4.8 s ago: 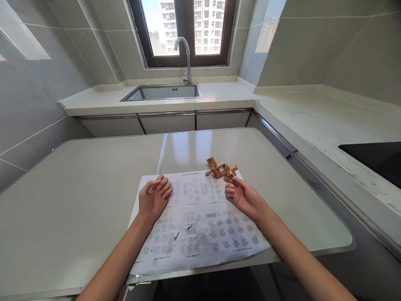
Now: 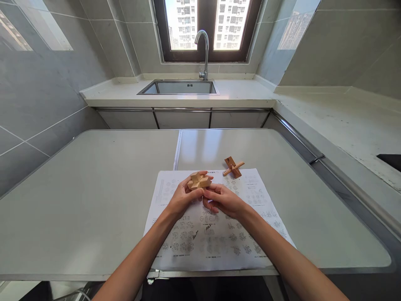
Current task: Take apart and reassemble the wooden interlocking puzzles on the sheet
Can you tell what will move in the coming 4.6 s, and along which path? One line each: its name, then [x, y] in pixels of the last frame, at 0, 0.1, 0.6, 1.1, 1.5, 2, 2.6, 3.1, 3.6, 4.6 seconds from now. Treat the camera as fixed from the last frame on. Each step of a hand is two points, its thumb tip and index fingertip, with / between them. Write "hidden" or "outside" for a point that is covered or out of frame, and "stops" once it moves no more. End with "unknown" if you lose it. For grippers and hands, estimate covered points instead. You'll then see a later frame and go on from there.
left hand: [203, 191]/[206, 173] [205, 194]/[207, 174] [209, 194]/[207, 173] [202, 191]/[207, 173] [204, 191]/[207, 173] [207, 196]/[211, 171] [208, 193]/[208, 169] [212, 196]/[209, 171] [213, 195]/[207, 172] [211, 190]/[206, 174]
right hand: [203, 192]/[201, 198] [202, 194]/[201, 200] [201, 192]/[202, 196] [203, 188]/[201, 198] [205, 185]/[206, 198] [210, 184]/[215, 198] [212, 175]/[211, 199] [212, 175]/[211, 196] stops

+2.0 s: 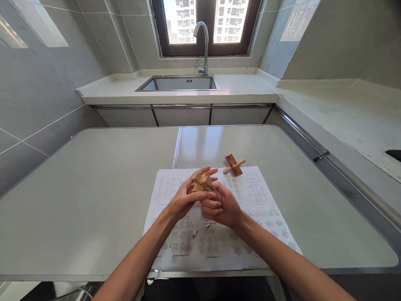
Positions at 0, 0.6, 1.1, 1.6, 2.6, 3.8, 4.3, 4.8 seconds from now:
left hand: [207, 195]/[210, 169] [208, 192]/[208, 167] [212, 195]/[208, 169] [213, 194]/[206, 171] [210, 189]/[205, 173] [210, 187]/[206, 173] [207, 182]/[201, 170] [205, 183]/[199, 169]
right hand: [209, 183]/[215, 198] [212, 173]/[211, 199] [211, 173]/[211, 195] [211, 173]/[216, 196] [210, 173]/[214, 193] [210, 173]/[216, 194] [208, 175]/[207, 181] [206, 177]/[205, 183]

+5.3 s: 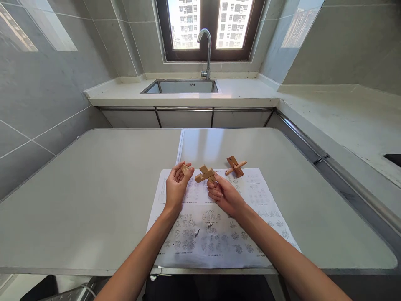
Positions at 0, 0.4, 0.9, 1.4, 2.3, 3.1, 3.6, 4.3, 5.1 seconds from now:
light notched wooden puzzle piece: [185, 170] [186, 174] [188, 178] [186, 178] hidden hidden hidden hidden hidden
left hand: [192, 168]/[186, 163] [196, 176]/[186, 166] [195, 182]/[189, 171] [190, 180]/[189, 166] [207, 181]/[211, 178] [204, 180]/[207, 173] stops
right hand: [213, 172]/[213, 180] [214, 171]/[215, 178] [215, 171]/[213, 177] [214, 171]/[213, 177] [207, 180]/[208, 185] [208, 177]/[208, 184] stops

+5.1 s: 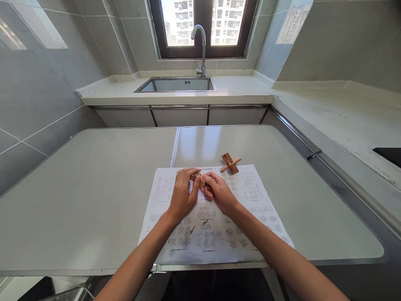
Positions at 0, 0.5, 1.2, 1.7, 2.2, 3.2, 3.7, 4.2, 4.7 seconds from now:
light wooden burr puzzle: [200, 179] [199, 179] [199, 177] [198, 173] [190, 173] [190, 176] [189, 179] [188, 181] [189, 183]
left hand: [198, 178]/[201, 171] [198, 179]/[200, 172] [191, 173]/[194, 168] [196, 173]/[196, 172] [184, 169]/[184, 166] [186, 180]/[181, 171] [194, 184]/[190, 170] [194, 184]/[191, 172] [196, 189]/[194, 173]
right hand: [202, 175]/[203, 182] [202, 175]/[203, 183] [207, 172]/[206, 178] [205, 172]/[204, 178] [199, 181]/[201, 179] stops

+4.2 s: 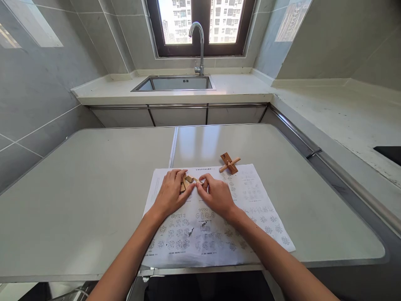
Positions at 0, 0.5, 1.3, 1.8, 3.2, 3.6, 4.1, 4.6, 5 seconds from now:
light wooden burr puzzle: [187, 182] [187, 184] [187, 186] [188, 184] [164, 174] [159, 175] stops
brown wooden cross puzzle: [229, 164] [229, 164] [229, 164] [229, 164] [229, 164] [229, 164] [229, 163] [225, 161] [199, 174]
left hand: [193, 185]/[190, 173] [195, 190]/[193, 174] [197, 191]/[194, 177] [194, 191]/[193, 177] [170, 173]/[165, 166] [180, 179]/[182, 173] [188, 192]/[193, 191] [190, 192]/[195, 192] [189, 183]/[189, 177]
right hand: [198, 184]/[200, 183] [199, 184]/[199, 185] [197, 185]/[201, 190] [196, 187]/[203, 191] [200, 181]/[202, 187] [203, 172]/[204, 181] [219, 159]/[212, 170] [220, 162]/[223, 172] [199, 182]/[207, 194]

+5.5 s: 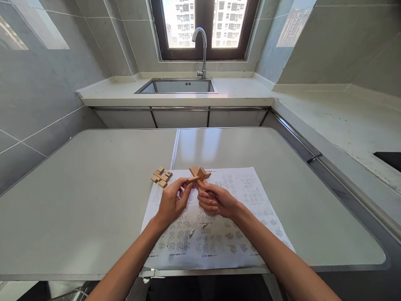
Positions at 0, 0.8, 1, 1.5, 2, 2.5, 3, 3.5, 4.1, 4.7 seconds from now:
left hand: [191, 185]/[194, 182] [193, 185]/[190, 187] [192, 185]/[189, 187] [193, 185]/[190, 187] [190, 184]/[193, 190] [191, 184]/[195, 181] [190, 184]/[194, 188] [189, 176]/[196, 186] [191, 178]/[194, 193] [192, 181]/[192, 197]
right hand: [200, 182]/[209, 196] [200, 180]/[205, 194] [200, 180]/[204, 194] [201, 179]/[204, 193] [201, 180]/[206, 194] [203, 179]/[208, 194] [201, 179]/[206, 195] [201, 178]/[199, 184] [205, 175]/[212, 190] [205, 178]/[214, 191]

